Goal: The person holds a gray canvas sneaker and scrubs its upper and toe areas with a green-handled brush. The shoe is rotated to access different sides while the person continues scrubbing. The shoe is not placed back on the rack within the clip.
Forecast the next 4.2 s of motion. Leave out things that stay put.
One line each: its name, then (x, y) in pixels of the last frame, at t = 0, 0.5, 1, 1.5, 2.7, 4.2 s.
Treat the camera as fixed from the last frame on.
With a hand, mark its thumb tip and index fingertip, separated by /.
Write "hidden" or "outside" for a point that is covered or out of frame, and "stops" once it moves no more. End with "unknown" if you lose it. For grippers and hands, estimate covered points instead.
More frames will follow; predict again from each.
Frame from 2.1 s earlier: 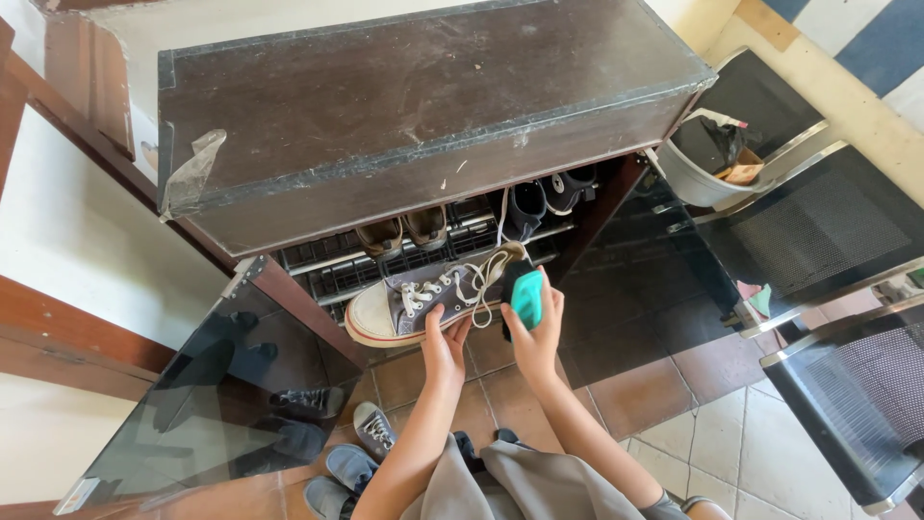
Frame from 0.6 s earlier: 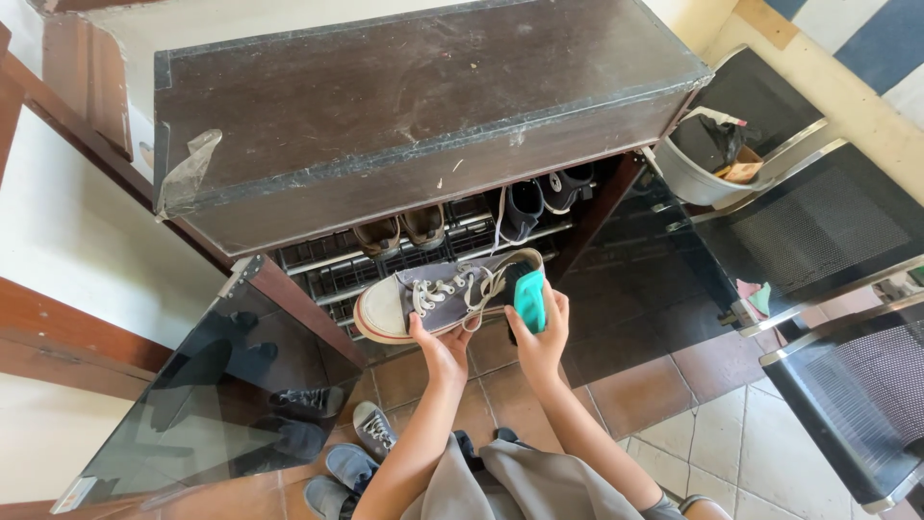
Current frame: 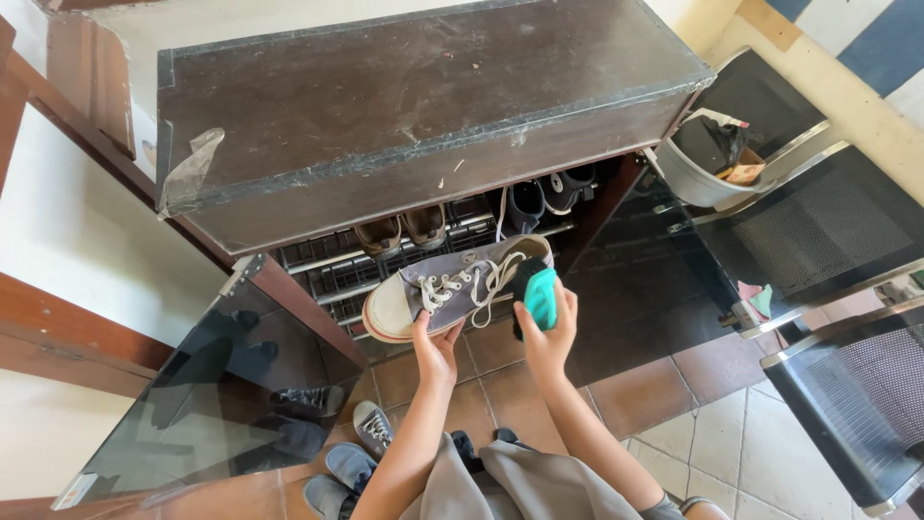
gray canvas sneaker with white toe cap: (453, 289) (462, 285) (460, 284) (459, 286) (478, 285) (490, 285)
green-handled shoe brush: (537, 296) (551, 293) (559, 296) (555, 295) (542, 288) (492, 313)
left hand: (423, 309)/(430, 304) (431, 309)/(427, 301) (396, 307)/(422, 296) (398, 314)/(413, 307) (411, 309)/(417, 305) (431, 311)/(426, 307)
right hand: (515, 306)/(552, 277) (528, 299)/(564, 275) (535, 300)/(569, 279) (532, 299)/(568, 271) (523, 300)/(560, 265) (475, 337)/(492, 293)

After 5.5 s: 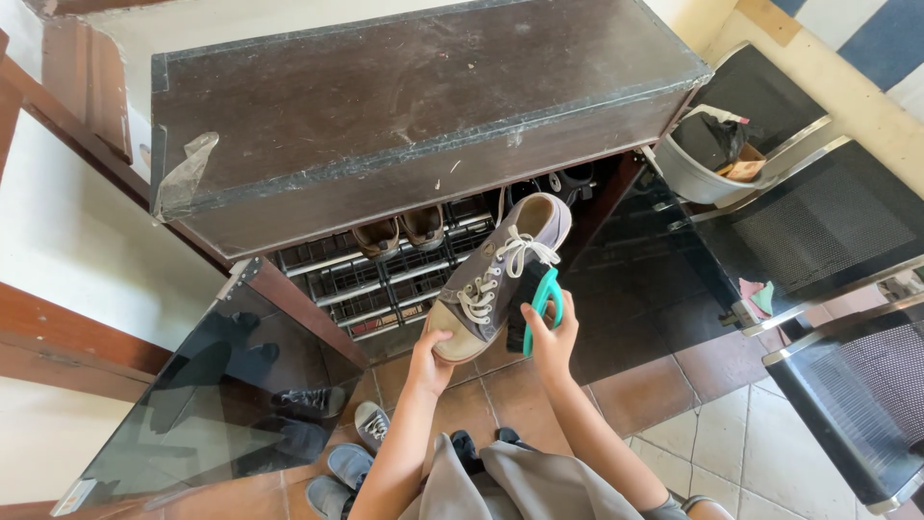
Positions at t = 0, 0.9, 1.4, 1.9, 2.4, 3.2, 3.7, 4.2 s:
gray canvas sneaker with white toe cap: (498, 279) (478, 291) (475, 300) (479, 304) (475, 302) (484, 311) (468, 301) (480, 308)
left hand: (449, 328)/(443, 306) (460, 328)/(453, 300) (472, 333)/(454, 292) (478, 338)/(455, 293) (476, 337)/(445, 289) (463, 316)/(458, 291) (445, 310)/(438, 288) (460, 315)/(454, 292)
right hand: (524, 305)/(541, 291) (521, 306)/(536, 281) (518, 301)/(532, 282) (524, 299)/(538, 277) (517, 304)/(529, 282) (529, 284)/(544, 260) (510, 310)/(521, 282) (524, 285)/(536, 263)

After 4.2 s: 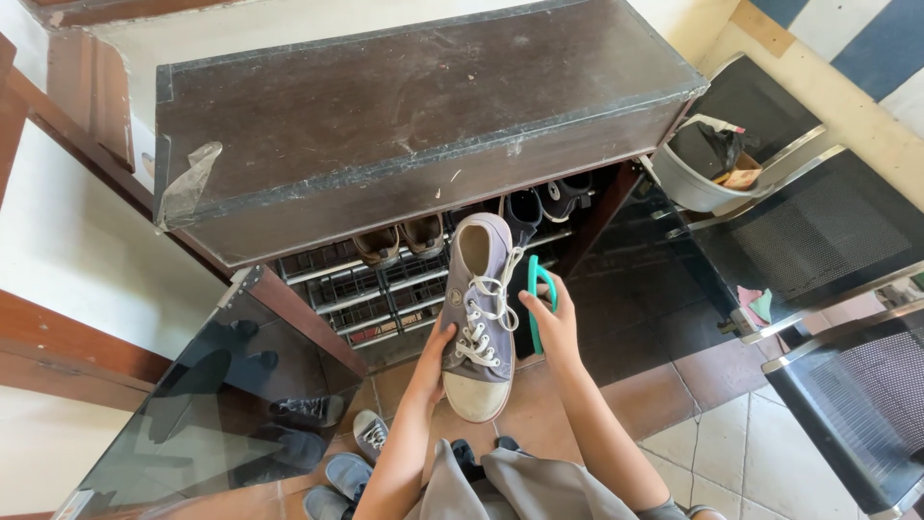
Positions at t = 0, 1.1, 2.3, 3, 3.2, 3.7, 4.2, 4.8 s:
gray canvas sneaker with white toe cap: (479, 316) (460, 303) (469, 305) (480, 297) (482, 299) (478, 299) (478, 304) (466, 300)
green-handled shoe brush: (533, 305) (517, 335) (522, 326) (526, 323) (527, 314) (522, 309) (519, 311) (514, 319)
left hand: (459, 323)/(454, 301) (441, 314)/(431, 295) (456, 310)/(443, 297) (466, 312)/(450, 296) (471, 314)/(456, 297) (465, 320)/(449, 300) (467, 323)/(451, 301) (453, 324)/(437, 300)
right hand: (523, 293)/(535, 271) (509, 331)/(516, 305) (513, 323)/(521, 302) (517, 328)/(529, 294) (517, 325)/(533, 291) (509, 324)/(526, 289) (507, 325)/(528, 291) (502, 333)/(521, 296)

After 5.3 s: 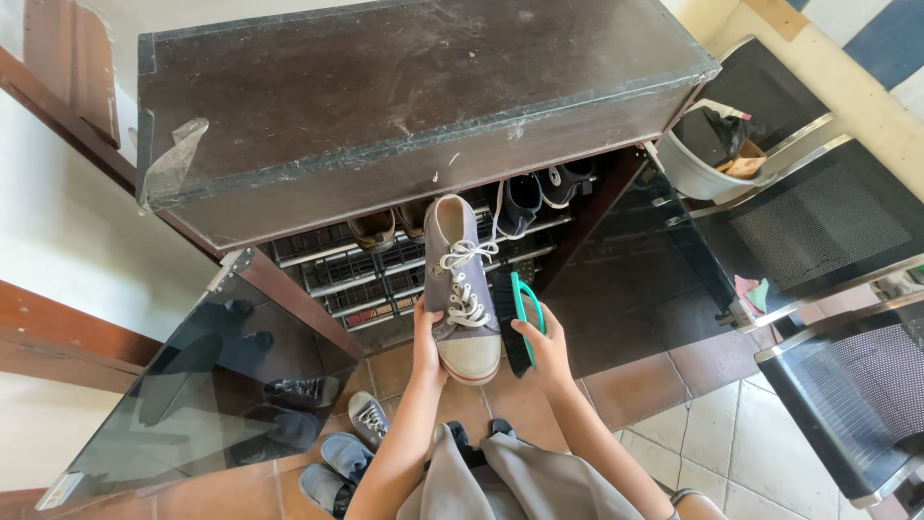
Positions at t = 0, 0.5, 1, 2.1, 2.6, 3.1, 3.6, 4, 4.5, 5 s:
gray canvas sneaker with white toe cap: (461, 289) (456, 292) (443, 292) (446, 292) (441, 297) (428, 302) (422, 299) (422, 301) (432, 306) (431, 307)
green-handled shoe brush: (517, 321) (517, 326) (512, 318) (531, 315) (539, 307) (544, 302) (540, 304) (535, 308) (545, 294) (548, 290)
left hand: (441, 313)/(435, 292) (438, 312)/(439, 300) (427, 305)/(429, 302) (440, 313)/(437, 311) (441, 315)/(437, 318) (454, 316)/(437, 307) (439, 307)/(439, 308) (449, 306)/(450, 310) (467, 310)/(459, 310) (466, 313)/(459, 313)
right hand: (510, 320)/(520, 294) (507, 325)/(515, 302) (504, 318)/(511, 292) (521, 319)/(529, 287) (527, 310)/(537, 277) (533, 309)/(550, 277) (526, 312)/(550, 281) (522, 311)/(547, 289) (533, 296)/(550, 304) (537, 290)/(554, 300)

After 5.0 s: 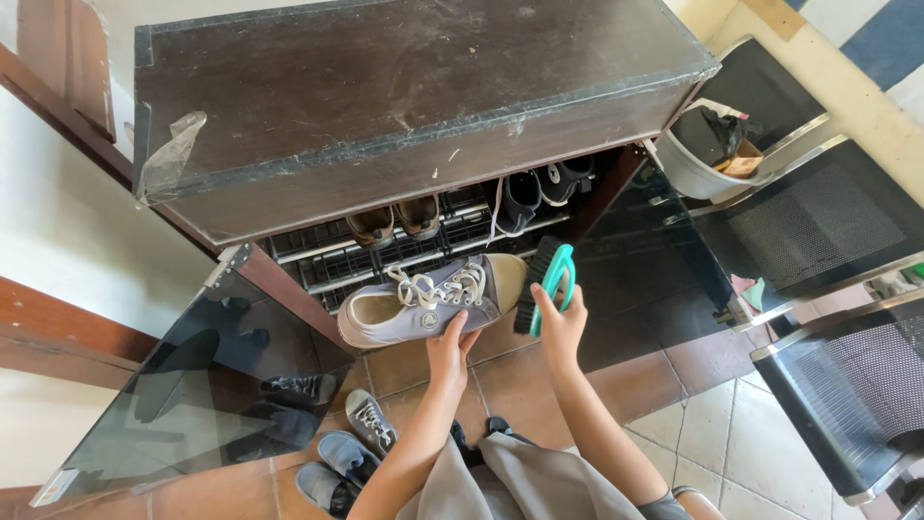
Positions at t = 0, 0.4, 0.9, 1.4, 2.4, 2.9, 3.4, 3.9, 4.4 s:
green-handled shoe brush: (547, 286) (536, 291) (519, 295) (525, 287) (512, 301) (508, 296) (527, 286) (521, 302) (526, 309)
left hand: (465, 309)/(458, 309) (463, 309)/(450, 304) (465, 310)/(451, 306) (467, 315)/(455, 312) (469, 308)/(456, 307) (462, 305)/(451, 306) (450, 303)/(449, 308) (441, 303)/(446, 308) (436, 308)/(438, 312)
right hand: (536, 287)/(554, 296) (516, 296)/(537, 296) (502, 309)/(533, 272) (510, 303)/(535, 273) (499, 316)/(523, 283) (495, 313)/(520, 275) (509, 301)/(539, 266) (507, 312)/(527, 295) (515, 312)/(534, 295)

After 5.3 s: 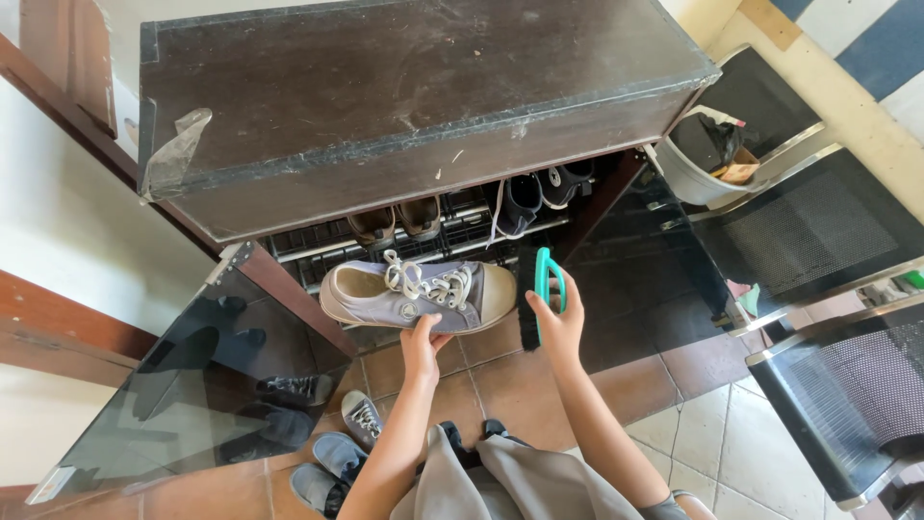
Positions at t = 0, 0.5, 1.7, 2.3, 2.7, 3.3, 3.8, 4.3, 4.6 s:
gray canvas sneaker with white toe cap: (419, 296) (421, 296) (439, 295) stops
green-handled shoe brush: (543, 289) (539, 301) (540, 292) (542, 290) (534, 293) (522, 295) (501, 305) (513, 300) (501, 307)
left hand: (441, 315)/(436, 316) (401, 305)/(433, 295) (398, 309)/(427, 299) (428, 310)/(433, 308) (413, 303)/(418, 304) (430, 307)/(429, 307) (441, 310)/(429, 306) (438, 312)/(428, 307) (432, 311)/(427, 312)
right hand: (529, 295)/(555, 269) (521, 304)/(555, 279) (524, 296)/(560, 272) (524, 295)/(562, 270) (516, 301)/(547, 272) (504, 307)/(530, 276) (485, 321)/(507, 287) (496, 315)/(520, 282) (485, 323)/(508, 288)

